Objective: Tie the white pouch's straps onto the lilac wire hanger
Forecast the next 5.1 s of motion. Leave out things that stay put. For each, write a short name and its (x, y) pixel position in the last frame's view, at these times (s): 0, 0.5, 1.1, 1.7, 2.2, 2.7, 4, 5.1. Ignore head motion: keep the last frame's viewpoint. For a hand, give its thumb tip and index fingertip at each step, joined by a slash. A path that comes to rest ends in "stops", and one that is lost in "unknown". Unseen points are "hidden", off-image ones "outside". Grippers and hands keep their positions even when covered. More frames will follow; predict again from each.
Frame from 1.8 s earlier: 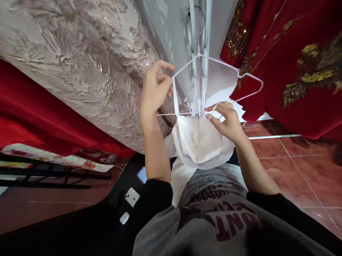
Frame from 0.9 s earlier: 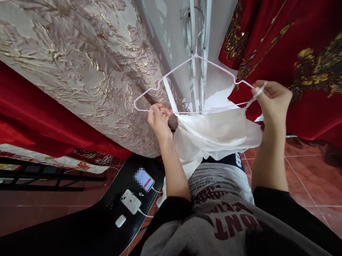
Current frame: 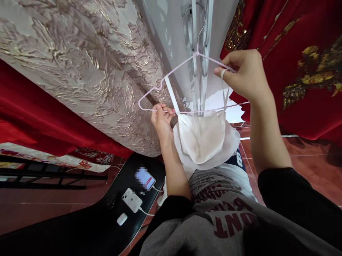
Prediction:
lilac wire hanger: (198, 84) (200, 83) (202, 84) (201, 84) (196, 83) (197, 82) (206, 83) (201, 83)
white pouch with straps: (204, 138) (205, 138) (202, 140) (196, 137) (205, 138) (206, 134) (191, 140) (198, 139)
left hand: (157, 99)/(164, 107) (161, 101)/(166, 108) (178, 103)/(171, 97) (127, 107)/(123, 99) (175, 104)/(175, 109) (176, 105)/(174, 108) (141, 110)/(126, 109) (169, 69)/(163, 63)
right hand: (206, 68)/(219, 76) (209, 93)/(208, 70) (195, 121)/(191, 111) (197, 119)/(192, 112) (220, 102)/(224, 91) (262, 67)/(257, 61) (210, 116)/(207, 112) (201, 118)/(199, 113)

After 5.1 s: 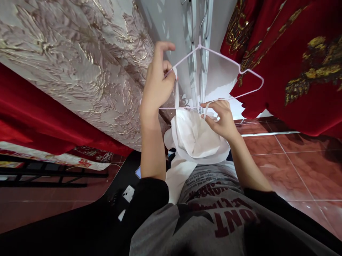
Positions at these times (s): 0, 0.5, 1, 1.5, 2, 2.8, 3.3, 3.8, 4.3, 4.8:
lilac wire hanger: (201, 78) (202, 77) (198, 78) (203, 79) (205, 78) (202, 78) (196, 79) (194, 80) (207, 77) (205, 77)
white pouch with straps: (198, 137) (198, 137) (216, 130) (208, 134) (201, 135) (191, 136) (203, 133) (209, 133) (195, 134) (198, 135)
left hand: (168, 63)/(161, 56) (159, 104)/(168, 105) (153, 103)/(164, 108) (159, 100)/(169, 107) (151, 105)/(163, 110) (133, 109)/(129, 105) (168, 98)/(169, 102) (166, 96)/(166, 101) (159, 112)/(153, 106) (171, 72)/(167, 42)
right hand: (201, 115)/(199, 110) (201, 112)/(198, 109) (262, 75)/(270, 70) (217, 69)/(230, 63) (198, 115)/(194, 107) (196, 118)/(190, 109) (219, 88)/(216, 85) (274, 89)/(272, 80) (210, 103)/(205, 107) (207, 105)/(201, 107)

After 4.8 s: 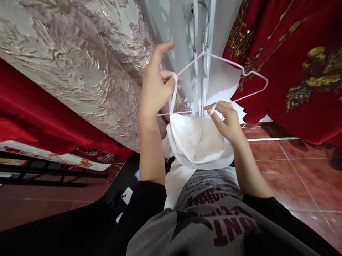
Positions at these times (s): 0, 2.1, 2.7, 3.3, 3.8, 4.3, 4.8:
lilac wire hanger: (205, 83) (200, 85) (203, 85) (203, 84) (195, 83) (194, 84) (196, 84)
white pouch with straps: (198, 140) (205, 138) (201, 142) (195, 140) (202, 138) (205, 139) (215, 140)
left hand: (172, 78)/(169, 50) (160, 103)/(166, 109) (164, 111)/(168, 113) (134, 96)/(124, 90) (168, 105)/(173, 110) stops

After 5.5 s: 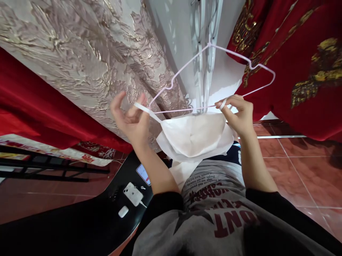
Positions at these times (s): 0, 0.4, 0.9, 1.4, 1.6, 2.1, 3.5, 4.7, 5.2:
lilac wire hanger: (212, 77) (209, 77) (208, 78) (202, 78) (202, 78) (207, 78) (210, 74) (202, 78) (208, 78)
white pouch with straps: (194, 137) (201, 135) (201, 135) (213, 133) (219, 129) (209, 135) (202, 136) (203, 132) (217, 133)
left hand: (152, 107)/(125, 94) (181, 70)/(175, 44) (162, 84)/(152, 83) (161, 97)/(167, 107) (161, 99)/(168, 107) (164, 98)/(171, 107) (172, 68)/(172, 85) (160, 95)/(167, 108) (163, 96)/(170, 108)
right hand: (218, 104)/(219, 112) (212, 107)/(213, 116) (210, 110)/(211, 117) (250, 96)/(263, 88) (248, 86)/(264, 74) (228, 73)/(238, 60) (199, 115)/(196, 110) (229, 66)/(233, 81) (291, 87)/(288, 88)

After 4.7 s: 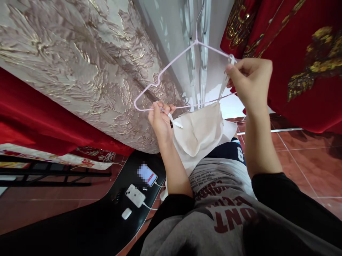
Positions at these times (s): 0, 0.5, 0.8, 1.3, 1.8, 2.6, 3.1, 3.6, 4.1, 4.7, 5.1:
lilac wire hanger: (196, 75) (201, 75) (199, 74) (204, 73) (200, 75) (194, 74) (200, 76) (199, 75) (200, 74) (202, 74) (200, 76)
white pouch with straps: (200, 131) (214, 131) (202, 133) (193, 134) (199, 134) (216, 128) (206, 133) (206, 133) (204, 132) (205, 134) (201, 134)
left hand: (153, 96)/(162, 108) (156, 96)/(165, 108) (151, 103)/(164, 107) (151, 97)/(145, 91) (167, 69)/(163, 72) (156, 99)/(161, 104) (160, 100)/(166, 105) (160, 99)/(166, 106) (164, 102)/(170, 106) (185, 86)/(179, 83) (183, 85)/(178, 84)
right hand: (223, 62)/(228, 77) (287, 80)/(285, 81) (212, 94)/(210, 92) (215, 95)/(214, 88) (208, 101)/(210, 100) (252, 83)/(253, 75) (206, 60)/(232, 55) (213, 63)/(223, 61) (210, 105)/(206, 99) (211, 108)/(208, 103) (209, 110)/(205, 104)

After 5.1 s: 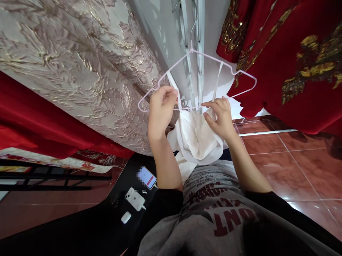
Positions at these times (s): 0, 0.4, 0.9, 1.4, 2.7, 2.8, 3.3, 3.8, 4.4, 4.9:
white pouch with straps: (198, 136) (194, 135) (192, 134) (201, 132) (190, 138) (191, 138) (192, 139) (195, 140) (204, 130) (204, 131)
left hand: (179, 89)/(174, 89) (128, 82)/(136, 75) (151, 107)/(157, 102) (160, 105)/(166, 107) (168, 77)/(166, 80) (166, 80)/(163, 80) (157, 100)/(156, 104) (164, 105)/(164, 108) (155, 102)/(154, 107) (155, 102)/(155, 107)
right hand: (205, 112)/(201, 107) (203, 113)/(199, 106) (211, 108)/(200, 99) (244, 64)/(245, 50) (199, 109)/(200, 109) (198, 111)/(200, 110) (198, 113)/(199, 110) (219, 103)/(221, 95) (239, 73)/(242, 73) (235, 98)/(237, 91)

